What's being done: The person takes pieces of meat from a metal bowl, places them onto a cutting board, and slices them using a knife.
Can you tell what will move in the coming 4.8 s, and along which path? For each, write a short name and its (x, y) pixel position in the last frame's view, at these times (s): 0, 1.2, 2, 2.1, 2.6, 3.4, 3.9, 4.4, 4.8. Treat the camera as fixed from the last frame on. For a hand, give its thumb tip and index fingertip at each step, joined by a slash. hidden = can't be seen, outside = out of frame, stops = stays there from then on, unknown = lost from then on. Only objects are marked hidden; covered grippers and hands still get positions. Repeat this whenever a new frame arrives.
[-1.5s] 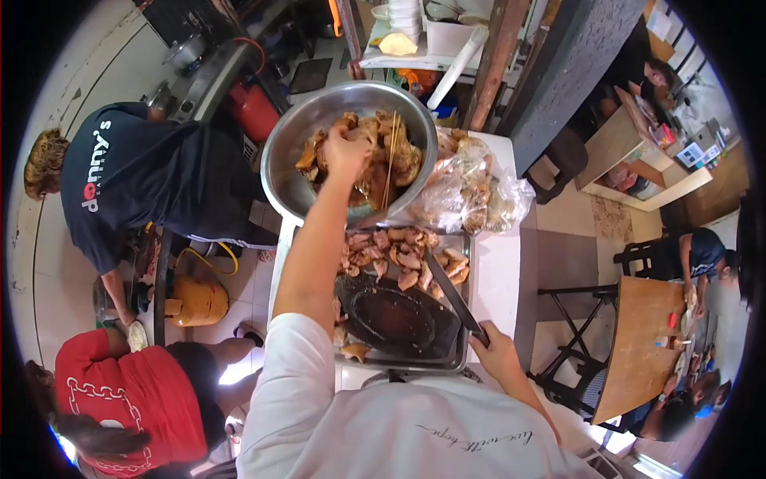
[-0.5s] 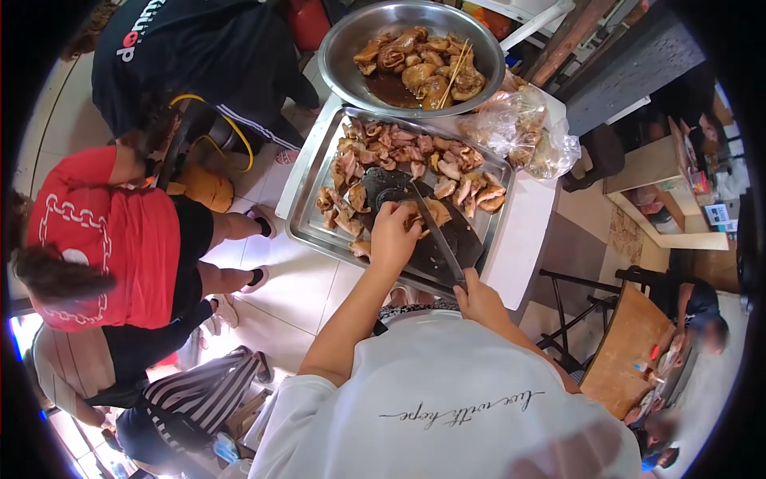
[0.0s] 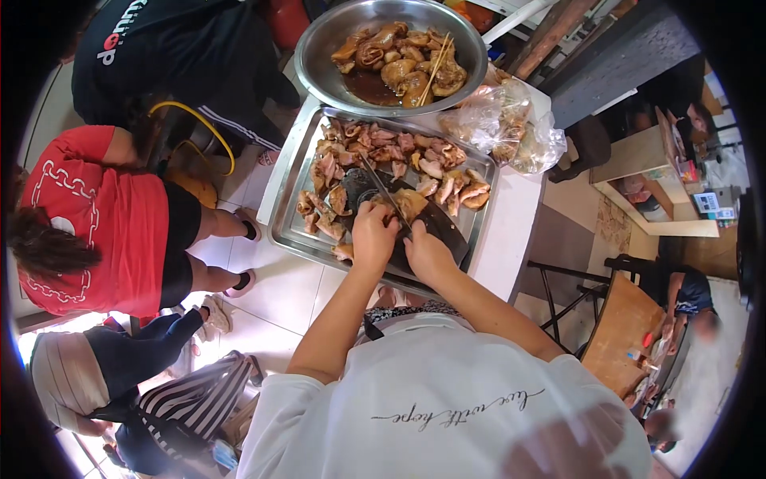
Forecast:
kitchen knife with black handle: (389, 201) (452, 227) (430, 237) (430, 237) (404, 199) (445, 244) (421, 228) (395, 207) (444, 223)
piece of brown cooked meat: (406, 205) (418, 207) (404, 209) (405, 208) (407, 208) (405, 219) stops
left hand: (393, 220)/(388, 215) (406, 218)/(421, 210) (409, 219)/(402, 214) (407, 218)/(402, 212) (408, 219)/(404, 214) (405, 230)/(400, 218) (404, 225)/(398, 218) (405, 228)/(399, 216) (407, 219)/(392, 200)
right hand: (405, 241)/(417, 235) (464, 272)/(472, 263) (449, 281)/(459, 270) (448, 283)/(458, 274) (422, 247)/(432, 241) (463, 284)/(472, 279) (451, 271)/(461, 263) (422, 248)/(432, 244) (478, 254)/(486, 245)

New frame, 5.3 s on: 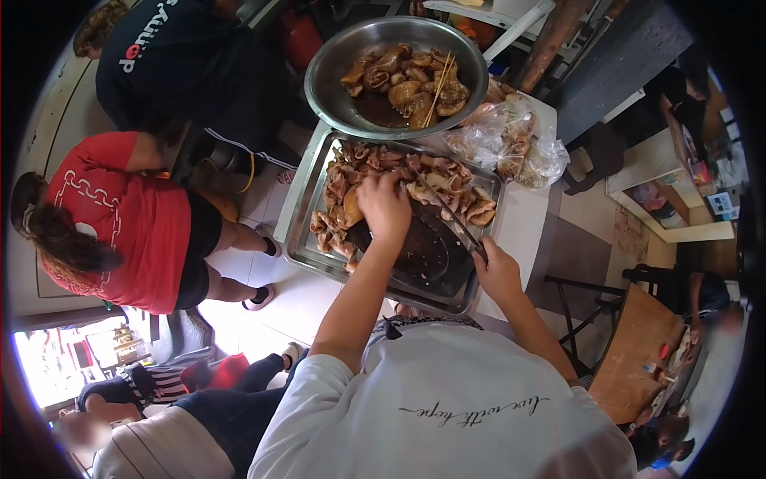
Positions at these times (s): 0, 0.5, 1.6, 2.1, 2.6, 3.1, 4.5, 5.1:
kitchen knife with black handle: (458, 224) (444, 226) (412, 222) (433, 239) (425, 246) (424, 246) (429, 247) (412, 258)
cut chunk of meat with golden skin: (356, 204) (391, 219) (406, 234) (403, 236) (406, 245) (403, 246) (394, 250) (399, 245)
left hand: (399, 190)/(395, 177) (390, 232)/(383, 210) (410, 247)/(402, 231) (408, 252)/(395, 232) (406, 253)/(400, 237) (401, 253)/(395, 230) (397, 258)/(391, 237) (394, 251)/(387, 245)
right hand: (475, 254)/(483, 247) (464, 269)/(472, 260) (432, 262)/(441, 253) (456, 279)/(466, 272) (451, 286)/(461, 278) (450, 284)/(458, 275) (458, 283)/(465, 273) (447, 297)/(454, 290)

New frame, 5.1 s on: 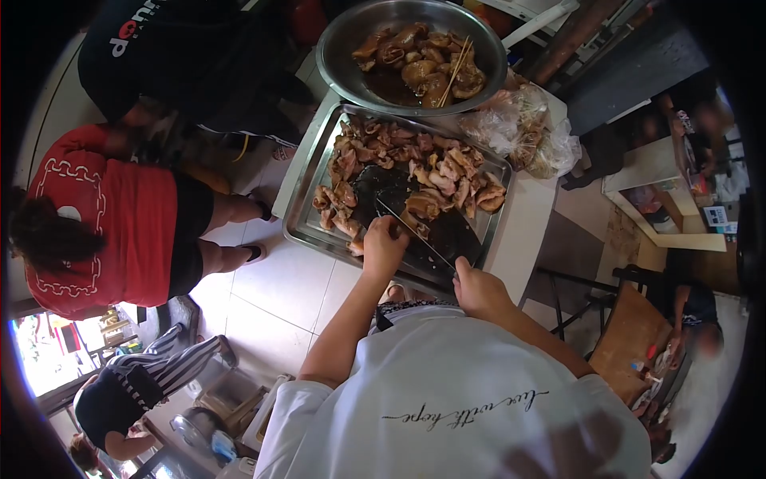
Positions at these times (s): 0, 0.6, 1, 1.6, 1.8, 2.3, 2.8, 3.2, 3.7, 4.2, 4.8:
kitchen knife with black handle: (423, 241) (445, 219) (432, 238) (420, 240) (409, 227) (408, 225) (433, 238) (427, 230) (461, 231) (454, 218) (478, 233)
cut chunk of meat with golden skin: (407, 226) (419, 229) (395, 222) (387, 217) (393, 215) (396, 217) (382, 202) (387, 206) hidden hidden hidden
large piece of brown cooked meat: hidden hidden hidden hidden hidden hidden hidden hidden hidden (378, 36) (392, 50)
left hand: (403, 232)/(395, 226) (411, 240)/(415, 231) (396, 228)/(386, 233) (395, 219)/(384, 211) (396, 218)/(386, 207) (397, 221)/(385, 208) (385, 211)/(370, 194) (389, 212)/(377, 190) (409, 181)/(394, 147) (406, 49)/(403, 43) (395, 43)/(389, 39)
right hand: (457, 282)/(464, 275) (466, 268)/(477, 260) (453, 281)/(465, 271) (442, 285)/(455, 278) (435, 271)/(447, 265) (430, 267)/(439, 260) (455, 271)/(465, 261) (456, 271)/(463, 261) (495, 262)/(495, 249) (472, 259)/(477, 252) (488, 275)/(495, 262)

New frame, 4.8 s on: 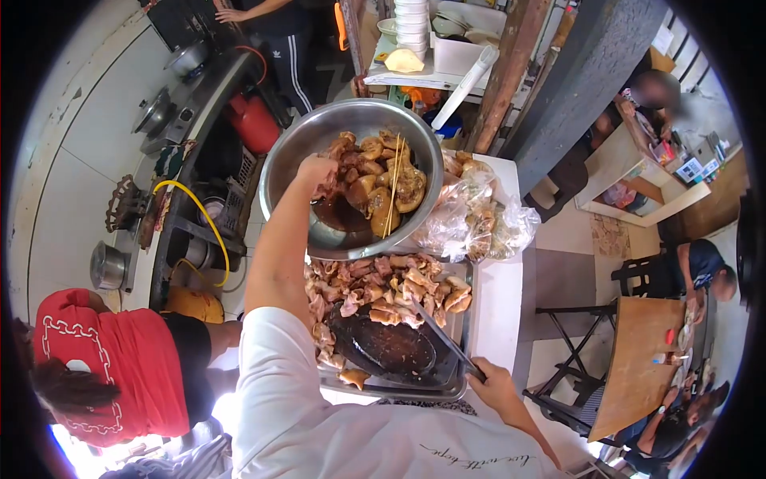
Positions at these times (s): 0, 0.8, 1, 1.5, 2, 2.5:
kitchen knife with black handle: (450, 342) (428, 353) (436, 342) (452, 367) (413, 356) (391, 338)
large piece of brown cooked meat: (330, 171) (364, 291) (376, 312) (378, 351) (385, 347) (380, 342)
left hand: (331, 164)/(325, 160) (351, 303)/(348, 280) (373, 340)/(362, 312) (380, 369)/(361, 342) (397, 361)/(364, 334) (380, 357)/(363, 332)
right hand: (468, 377)/(472, 362) (459, 381)/(462, 370) (460, 372)/(464, 360) (484, 396)/(490, 384) (443, 388)/(453, 381) (418, 366)/(426, 359)

